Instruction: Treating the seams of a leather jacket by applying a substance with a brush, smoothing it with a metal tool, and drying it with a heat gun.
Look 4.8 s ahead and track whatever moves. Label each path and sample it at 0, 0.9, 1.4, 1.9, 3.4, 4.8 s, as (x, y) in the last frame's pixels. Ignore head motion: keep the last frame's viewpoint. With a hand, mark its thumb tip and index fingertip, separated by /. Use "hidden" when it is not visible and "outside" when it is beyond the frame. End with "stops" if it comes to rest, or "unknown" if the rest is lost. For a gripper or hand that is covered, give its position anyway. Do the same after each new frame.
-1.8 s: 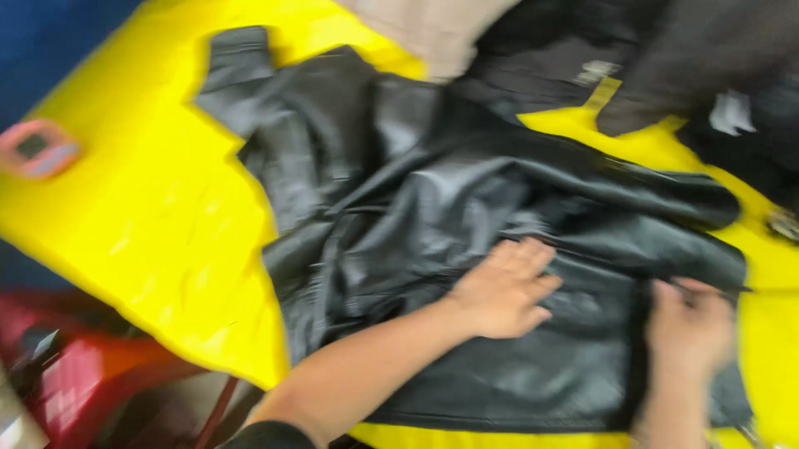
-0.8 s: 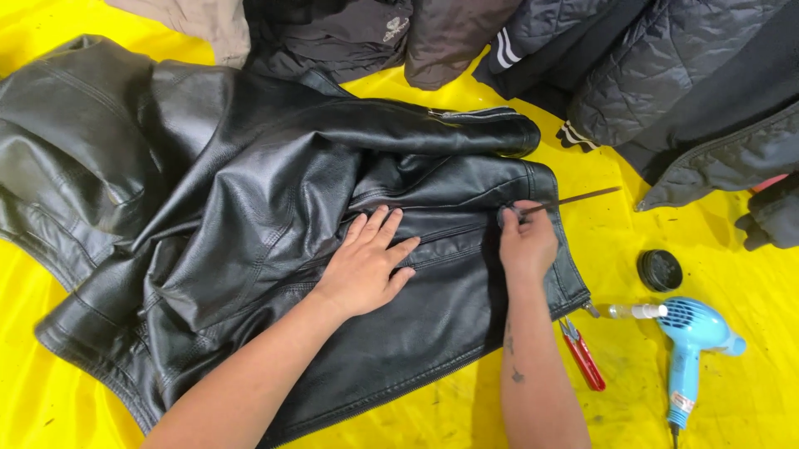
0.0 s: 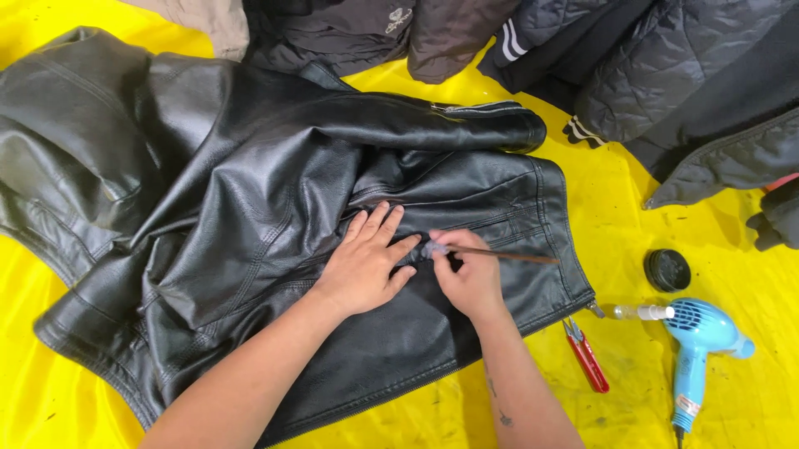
thin brown applicator stick with gray pad: (491, 253) (554, 209) (549, 211) (528, 218) (500, 268) (730, 262)
right hand: (434, 252)/(435, 244) (496, 225)/(502, 221) (487, 226)/(492, 220) (468, 235)/(477, 228) (440, 257)/(448, 247) (687, 267)/(690, 272)

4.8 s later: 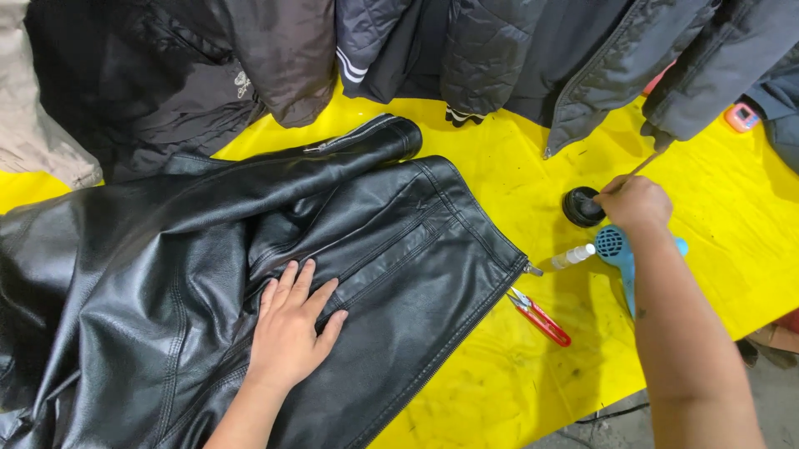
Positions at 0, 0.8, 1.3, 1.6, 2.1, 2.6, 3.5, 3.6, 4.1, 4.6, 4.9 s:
thin brown applicator stick with gray pad: (628, 177) (627, 172) (687, 170) (622, 265) (438, 356) (466, 338) (528, 273) (517, 303) (524, 291) (530, 274) (517, 321)
left hand: (344, 315)/(334, 281) (343, 312)/(335, 281) (342, 314)/(334, 281) (343, 312)/(334, 281) (383, 362)/(377, 315) (401, 384)/(397, 334) stops
right hand: (597, 195)/(602, 199) (599, 195)/(604, 196) (669, 155)/(674, 162) (549, 254)/(527, 267) (397, 391)/(423, 392) (425, 354)/(437, 362) (481, 283)/(500, 310) (456, 320)/(462, 315) (469, 298)/(482, 316) (486, 283)/(496, 291) (463, 321)/(467, 321)

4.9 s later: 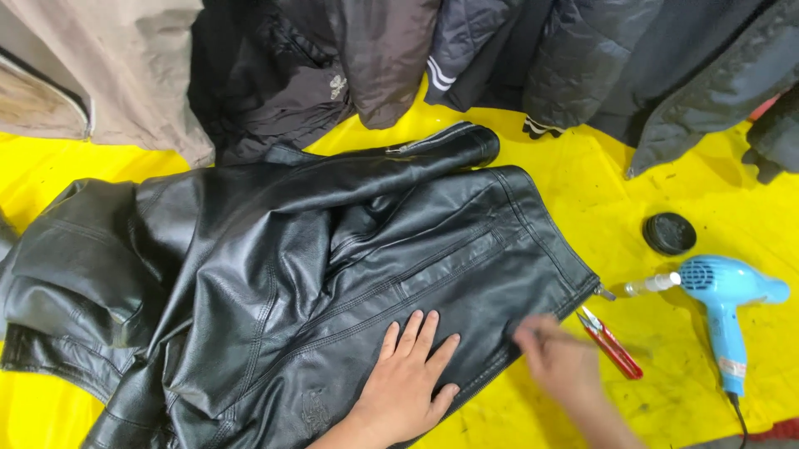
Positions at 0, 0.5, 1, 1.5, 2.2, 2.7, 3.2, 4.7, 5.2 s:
thin brown applicator stick with gray pad: (581, 343) (532, 396) (536, 375) (573, 307) (504, 282) (533, 280) (556, 261) (546, 267) (512, 270)
right hand: (522, 334)/(525, 335) (494, 368)/(487, 367) (488, 355)/(490, 346) (501, 309)/(509, 300) (456, 311)/(476, 319) (468, 297)/(478, 293) (494, 272)/(506, 271) (489, 280)/(496, 272) (468, 299)/(473, 282)

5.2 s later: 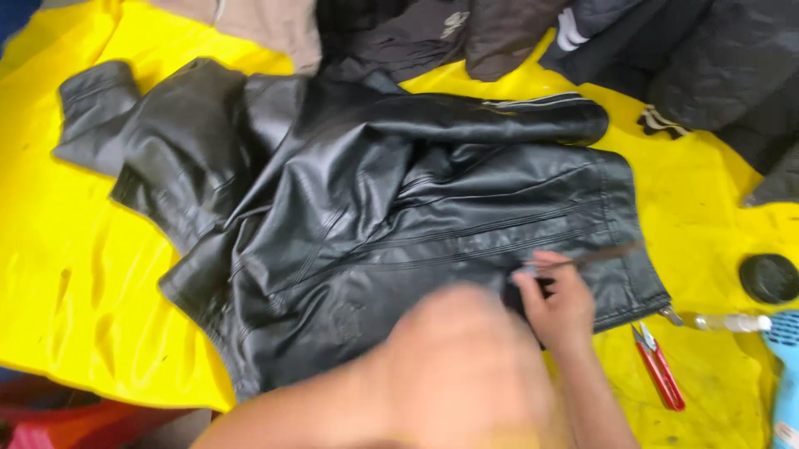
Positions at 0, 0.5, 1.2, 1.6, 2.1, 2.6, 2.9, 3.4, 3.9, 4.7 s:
thin brown applicator stick with gray pad: (579, 259) (642, 211) (570, 212) (604, 212) (587, 217) (617, 207) (553, 209) (556, 215) (545, 213) (620, 279)
left hand: (499, 256)/(519, 247) (459, 264)/(456, 228) (459, 267)/(457, 230) (459, 269)/(457, 231) (461, 269)/(459, 229) (461, 270)/(459, 230) (460, 271)/(457, 233) (460, 269)/(458, 232) (459, 270)/(460, 238) (281, 264)/(240, 219)
right hand: (522, 275)/(532, 260) (563, 229)/(579, 227) (508, 219)/(519, 216) (542, 220)/(554, 215) (548, 220)/(556, 216) (555, 222)/(576, 214) (496, 236)/(509, 230) (501, 232)/(510, 231) (504, 233)/(512, 220) (653, 235)/(648, 218)

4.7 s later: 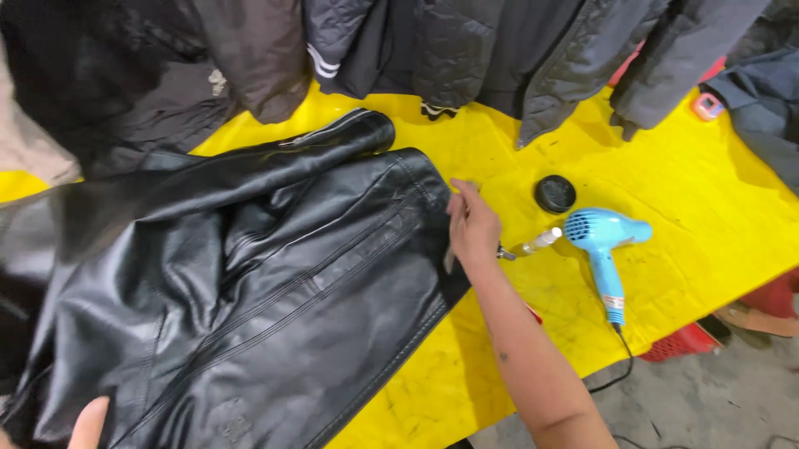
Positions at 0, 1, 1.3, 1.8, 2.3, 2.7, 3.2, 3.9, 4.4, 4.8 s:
black leather jacket: (194, 281) (137, 297) (152, 291) stops
thin brown applicator stick with gray pad: (452, 243) (449, 275) (619, 188) (571, 169) (573, 169) (544, 210) (430, 290) (453, 285) (402, 304) (448, 241)
left hand: (109, 400)/(22, 381) (22, 331)/outside (213, 392)/(179, 356) (231, 395)/(205, 352) (325, 349)/(304, 303) (347, 341)/(329, 301) (332, 346)/(329, 304) (334, 343)/(329, 301) (355, 418)/(342, 369) (356, 423)/(351, 378)
right hand: (457, 198)/(449, 187) (444, 245)/(446, 229) (581, 170)/(563, 166) (557, 185)/(553, 183) (567, 177)/(570, 195) (482, 227)/(463, 224) (392, 305)/(395, 299) (417, 309)/(421, 306) (383, 341)/(383, 337) (459, 273)/(469, 255)

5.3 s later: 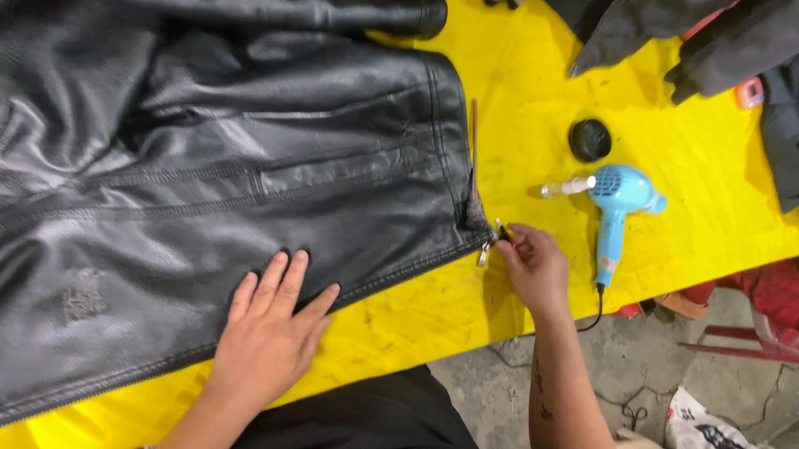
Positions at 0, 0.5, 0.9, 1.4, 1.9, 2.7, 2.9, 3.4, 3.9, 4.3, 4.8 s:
black leather jacket: (100, 131) (100, 131) (100, 131) (112, 208) (76, 184) (86, 118) (89, 116) (88, 118) (88, 122) (88, 126) (93, 115)
red thread snips: (516, 241) (515, 253) (558, 272) (454, 283) (457, 242) (405, 186) (418, 194) (437, 186) (433, 175) (433, 172) (478, 159)
left hand: (326, 321)/(334, 288) (183, 372)/(128, 300) (197, 352)/(176, 323) (337, 311)/(347, 287) (320, 269)/(335, 247) (362, 197)/(376, 168) (375, 193)/(382, 177) (336, 163)/(337, 182) (323, 170)/(337, 182) (316, 148)/(326, 156) (264, 179)/(288, 187)
right hand: (500, 243)/(510, 229) (502, 251)/(521, 240) (548, 256)/(555, 246) (422, 279)/(432, 258) (425, 234)/(431, 225) (393, 148)/(391, 137) (431, 140)/(418, 134) (412, 171)/(420, 143) (404, 161)/(410, 162) (395, 169)/(423, 128) (423, 151)/(502, 99)

